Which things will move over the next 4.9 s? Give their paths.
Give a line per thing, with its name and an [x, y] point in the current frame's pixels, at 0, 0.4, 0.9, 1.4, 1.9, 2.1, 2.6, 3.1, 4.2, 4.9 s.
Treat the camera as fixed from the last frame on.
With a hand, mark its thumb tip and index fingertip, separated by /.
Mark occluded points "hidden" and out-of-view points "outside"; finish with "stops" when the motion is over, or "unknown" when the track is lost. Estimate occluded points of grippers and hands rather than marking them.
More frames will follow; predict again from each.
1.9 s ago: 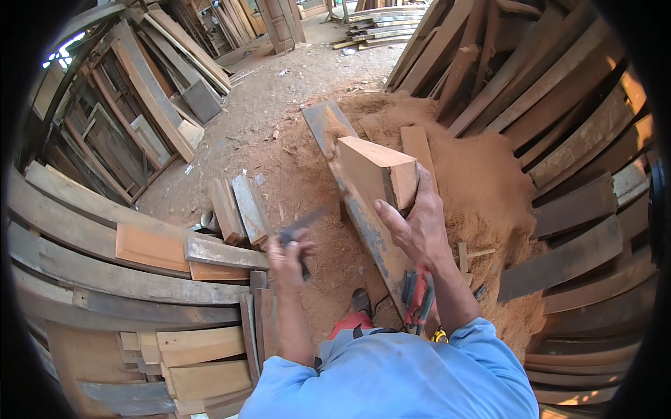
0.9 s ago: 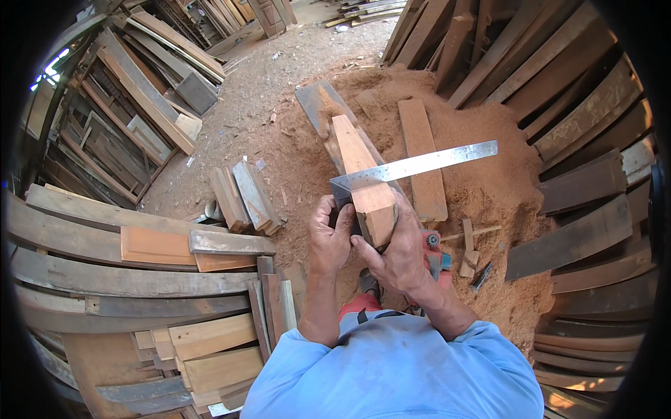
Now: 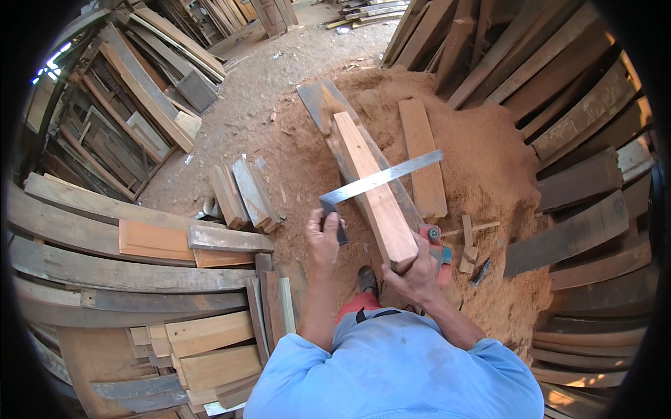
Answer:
thick pale wooden board: [372, 186] [373, 202] [373, 204] [372, 187] [373, 189] [377, 189] [366, 186] [370, 189] [363, 184] [363, 184]
steel try square with dark handle: [369, 182] [294, 222] hidden hidden hidden hidden hidden hidden hidden hidden
red electric planer: [437, 257] [437, 257] [437, 257] [429, 260] [431, 260] [419, 272] [386, 189] [407, 271] [350, 137] [338, 104]
left hand: [332, 213]/[334, 213] [299, 234]/[281, 229] [397, 246]/[364, 223] [386, 217]/[362, 201] [376, 247]/[387, 247] [381, 248]/[391, 246] [378, 252]/[386, 255] [380, 255]/[383, 251] [363, 260]/[360, 257] [339, 274]/[330, 282]
right hand: [387, 267]/[412, 229] [398, 297]/[417, 277] [401, 301]/[415, 282] [424, 269]/[427, 266] [433, 279]/[427, 284] [420, 298]/[416, 298] [378, 180]/[382, 198] [408, 293]/[409, 295] [353, 130]/[356, 146] [344, 88]/[341, 98]

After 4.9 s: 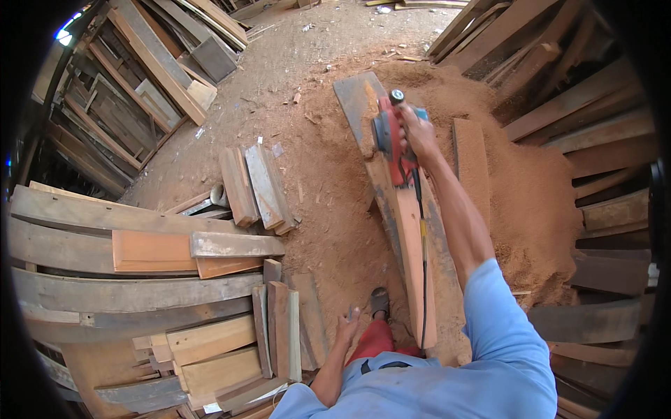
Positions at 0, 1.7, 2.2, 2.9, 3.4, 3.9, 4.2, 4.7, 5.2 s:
thick pale wooden board: [407, 209] [422, 205] [416, 209] [409, 219] [408, 218] [407, 212] [413, 212] [438, 207] [504, 312]
steel try square with dark handle: hidden [345, 249] [403, 178] [459, 217] [456, 218] [438, 166] [440, 166] [436, 151] [468, 196]
red electric planer: [396, 136] [452, 325] stops
left hand: [357, 310]/[345, 312] [346, 265]/[348, 258] [326, 230]/[328, 220] [387, 248]/[389, 241] [384, 250]/[387, 243] [384, 188]/[386, 184] [389, 189]/[390, 184] [390, 185]/[390, 184] [445, 317]/[470, 251]
right hand: [405, 108]/[397, 119] [427, 287]/[475, 247] [403, 297]/[459, 260] [382, 314]/[444, 283] [381, 319]/[442, 286] [386, 318]/[445, 286] [394, 319]/[452, 288] [449, 303]/[489, 265] outside/[579, 393]

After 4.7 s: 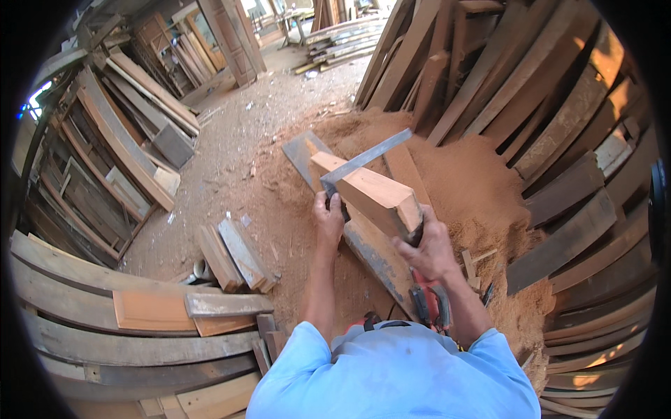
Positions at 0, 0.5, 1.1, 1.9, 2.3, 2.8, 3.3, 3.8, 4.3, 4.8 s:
thick pale wooden board: [367, 191] [444, 231] [429, 215] [381, 157] [352, 206] [353, 262] [375, 281] [401, 302] [406, 302] [405, 293]
steel try square with dark handle: [359, 161] [373, 164] [399, 189] [421, 212] [387, 239] [414, 253] [443, 268] [479, 291] [365, 282] [361, 272]
left hand: [335, 194]/[335, 195] [399, 254]/[389, 197] [395, 256]/[384, 213] [363, 206]/[356, 196] [324, 201]/[346, 201] [342, 313]/[366, 305] [347, 318]/[377, 299] [385, 338]/[398, 320] [397, 337]/[405, 324] [400, 335]/[406, 323]
right hand: [396, 241]/[414, 208] [482, 262]/[484, 192] [399, 191]/[385, 194] [404, 237]/[407, 234] [378, 270]/[382, 261] [371, 281]/[375, 294] [442, 270]/[432, 292] [467, 305]/[463, 300] [408, 282]/[406, 275] [403, 269]/[400, 263]

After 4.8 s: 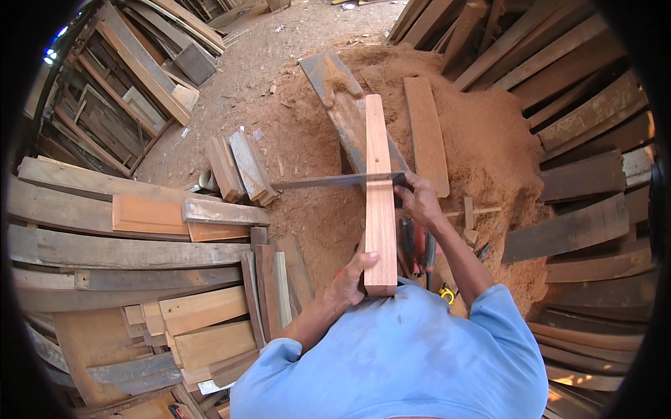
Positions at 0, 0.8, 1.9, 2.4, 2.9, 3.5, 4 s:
thick pale wooden board: [379, 191] [374, 188] [364, 191] [372, 182] [375, 165] [368, 148] [368, 148]
steel try square with dark handle: [349, 179] [474, 196] [477, 284] stops
red electric planer: [418, 247] [418, 247] [418, 247] [428, 235] [427, 229] [388, 201] [349, 108]
left hand: [374, 255]/[387, 247] [341, 229]/[384, 209] [360, 278]/[344, 254] [395, 261]/[371, 239] [385, 219]/[378, 206] [373, 234]/[382, 236] [374, 233]/[383, 236]
right hand: [396, 188]/[394, 182] [469, 205]/[469, 204] [433, 250]/[440, 237] [428, 242]/[429, 234] [434, 235]/[429, 243] [389, 206]/[391, 216] [347, 91]/[351, 107]

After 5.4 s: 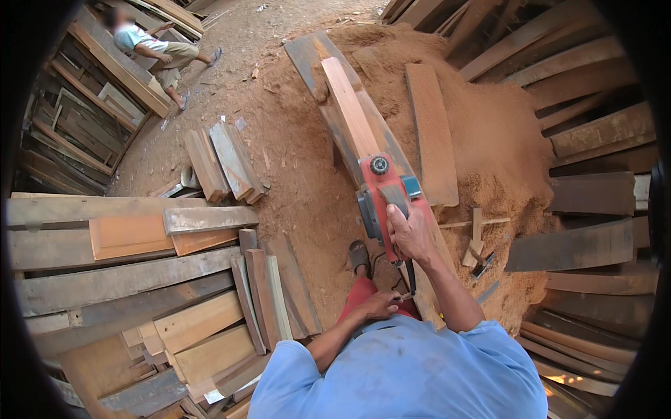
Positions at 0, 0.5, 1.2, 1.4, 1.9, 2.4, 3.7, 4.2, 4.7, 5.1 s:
red electric planer: [389, 204] [368, 151] [341, 90] [335, 81] [351, 91] [450, 234] [436, 268] stops
wooden-handled hammer: hidden hidden hidden hidden hidden hidden [461, 350] [461, 350] [461, 350] [449, 381]
left hand: [396, 309]/[400, 300] [379, 282]/[380, 275] [361, 252]/[361, 246] [355, 248]/[355, 241] [345, 250]/[336, 242] [372, 211]/[359, 199] [365, 205]/[351, 195] [361, 202]/[348, 191] [371, 212]/[369, 211] [420, 315]/[422, 309]
right hand: [391, 207]/[390, 218] [367, 141]/[368, 155] [334, 68]/[336, 85] [326, 54]/[332, 75] [359, 66]/[351, 79] [453, 228]/[448, 234] [465, 366]/[462, 368] [454, 343]/[453, 346] [445, 346]/[451, 347] [440, 371]/[439, 373]

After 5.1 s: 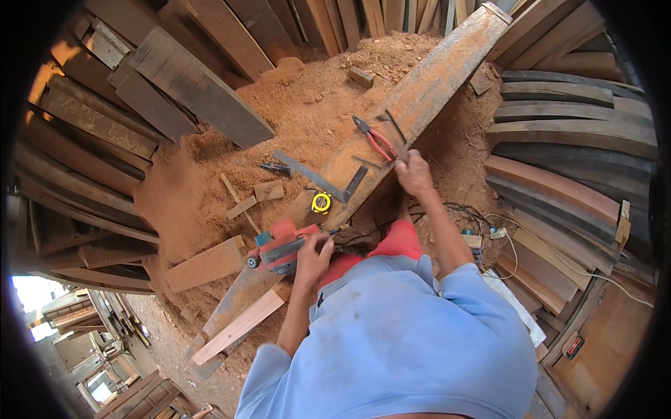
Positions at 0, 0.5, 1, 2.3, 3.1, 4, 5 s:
wooden-handled hammer: [402, 154] [419, 125] [326, 126] [224, 344] [199, 361] [209, 357] [226, 346]
thin metal nail punch: [396, 127] [396, 127] hidden [231, 336] stops
left hand: [331, 243]/[328, 238] [375, 170]/[376, 169] [339, 187]/[333, 180] [236, 333]/[234, 332] stops
right hand: [399, 163]/[407, 157] [419, 142]/[421, 148] [341, 134]/[343, 137] [247, 337]/[242, 319] [224, 353]/[208, 336] [232, 352]/[226, 334] [246, 337]/[243, 329]

